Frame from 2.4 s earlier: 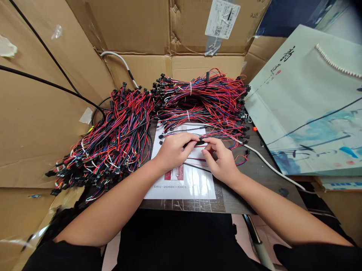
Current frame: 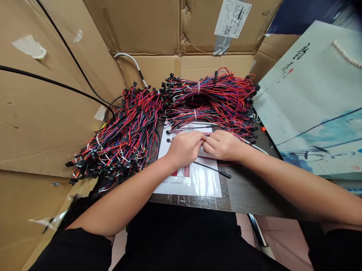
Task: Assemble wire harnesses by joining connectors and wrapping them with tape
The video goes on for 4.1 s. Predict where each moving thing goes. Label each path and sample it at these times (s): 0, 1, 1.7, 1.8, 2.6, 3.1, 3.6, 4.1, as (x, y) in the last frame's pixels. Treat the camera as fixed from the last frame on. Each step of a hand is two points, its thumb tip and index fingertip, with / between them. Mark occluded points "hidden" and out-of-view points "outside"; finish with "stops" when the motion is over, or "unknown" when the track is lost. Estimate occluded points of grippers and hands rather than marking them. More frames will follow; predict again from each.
grey tape roll: hidden (191, 128) (181, 127) stops
red, blue and black wire harness: (206, 158) (206, 158) (206, 158) (206, 158) (206, 158) (206, 158) (206, 158) (248, 158)
small piece of black tape: hidden (204, 160) (211, 143) (210, 142) (208, 147) (216, 150) (256, 135) (256, 144)
left hand: (202, 141)/(204, 142) (202, 141)/(201, 143) (205, 150)/(202, 141) (212, 153)/(207, 149) (210, 148)/(203, 158) (213, 152)/(214, 158) (209, 162)/(205, 157) (243, 159)/(232, 154)
right hand: (204, 145)/(209, 150) (206, 164)/(211, 166) (216, 157)/(205, 141) (215, 158)/(205, 141) (229, 139)/(229, 124) (221, 150)/(219, 153) (263, 152)/(259, 136) (264, 160)/(260, 144)

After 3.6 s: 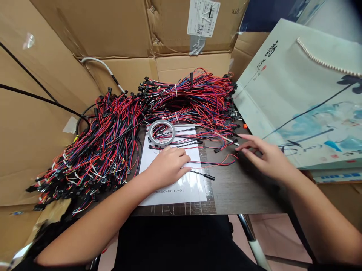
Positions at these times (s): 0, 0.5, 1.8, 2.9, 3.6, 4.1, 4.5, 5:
red, blue and black wire harness: (198, 163) (224, 163) (219, 151) (217, 151) (220, 154) (227, 165) (231, 163) (236, 163)
small piece of black tape: (236, 135) (236, 144) (231, 128) (220, 118) (216, 139) (222, 157) (236, 182) (240, 177)
left hand: (191, 168)/(188, 163) (221, 164)/(212, 158) (216, 163)/(212, 160) (214, 164)/(212, 160) (218, 162)/(211, 161) (229, 167)/(219, 168) (239, 173)/(238, 171) (242, 164)/(238, 173)
right hand: (243, 152)/(238, 136) (245, 159)/(238, 145) (241, 145)/(233, 129) (231, 131)/(223, 118) (229, 157)/(219, 140) (235, 165)/(227, 158) (239, 178)/(236, 186) (241, 173)/(236, 180)

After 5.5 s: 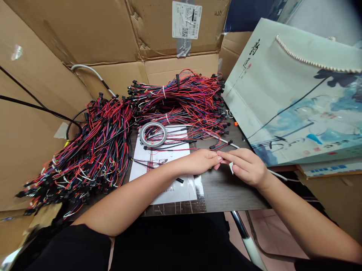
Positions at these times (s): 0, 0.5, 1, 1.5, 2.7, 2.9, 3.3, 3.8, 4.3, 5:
red, blue and black wire harness: (219, 158) (220, 157) (216, 157) (206, 160) (195, 162) (195, 162) (211, 161) (224, 163) (210, 163) (187, 163)
small piece of black tape: (232, 168) (232, 157) (234, 147) (233, 145) (220, 140) (221, 140) (223, 150) (232, 166) (229, 156) (228, 144)
left hand: (225, 158)/(217, 169) (221, 158)/(214, 168) (214, 160)/(205, 170) (202, 162)/(192, 171) (189, 164)/(181, 173) (188, 164)/(189, 166) (212, 165)/(211, 169) (237, 166)/(222, 172) (208, 164)/(198, 174) (178, 166)/(169, 174)
right hand: (232, 165)/(221, 160) (230, 160)/(234, 159) (237, 152)/(238, 148) (235, 153)/(237, 146) (225, 157)/(220, 140) (224, 158)/(220, 139) (226, 161)/(225, 150) (232, 167)/(232, 168) (230, 161)/(232, 156) (229, 156)/(231, 143)

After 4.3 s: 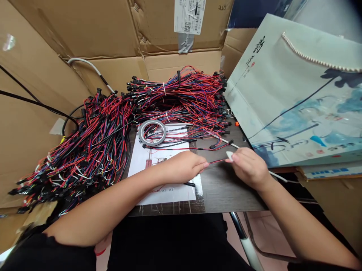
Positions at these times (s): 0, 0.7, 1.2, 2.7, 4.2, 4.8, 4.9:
red, blue and black wire harness: (210, 163) (187, 162) (179, 159) (179, 159) (169, 158) (173, 157) (174, 158)
small piece of black tape: (230, 156) (229, 144) (231, 139) (227, 140) (164, 139) (182, 141) (192, 146)
left hand: (208, 164)/(197, 174) (178, 165)/(168, 173) (167, 161)/(160, 170) (167, 159)/(166, 163) (167, 158)/(167, 162) (165, 157)/(166, 159) (165, 156)/(166, 159)
right hand: (230, 161)/(234, 156) (229, 156)/(233, 143) (228, 155)/(231, 139) (229, 156)/(228, 138) (175, 156)/(162, 140) (190, 161)/(182, 142) (201, 165)/(193, 147)

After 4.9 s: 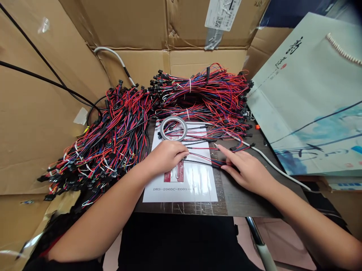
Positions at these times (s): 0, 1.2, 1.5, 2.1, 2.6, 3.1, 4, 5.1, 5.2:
red, blue and black wire harness: (197, 156) (200, 156) (200, 155) (201, 156) (197, 157) (190, 154) (190, 152) stops
small piece of black tape: (216, 145) (243, 142) (247, 143) (244, 144) (198, 138) (186, 135) (192, 147) (189, 150) (188, 151)
right hand: (225, 166)/(219, 147) (246, 158)/(245, 143) (248, 157)/(249, 145) (250, 156)/(246, 145) (207, 159)/(200, 140) (195, 154)/(184, 138) (197, 148)/(194, 148) (191, 153)/(191, 154) (192, 153)/(192, 154)

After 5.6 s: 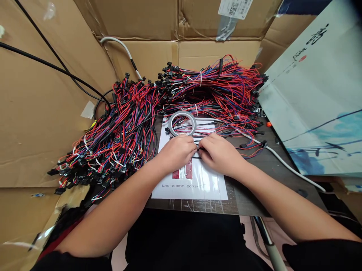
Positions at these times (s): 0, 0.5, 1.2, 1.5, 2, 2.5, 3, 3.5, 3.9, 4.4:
right hand: (201, 151)/(201, 152) (201, 149)/(199, 151) (201, 149)/(199, 151) (201, 150)/(196, 139) (199, 150)/(200, 150) stops

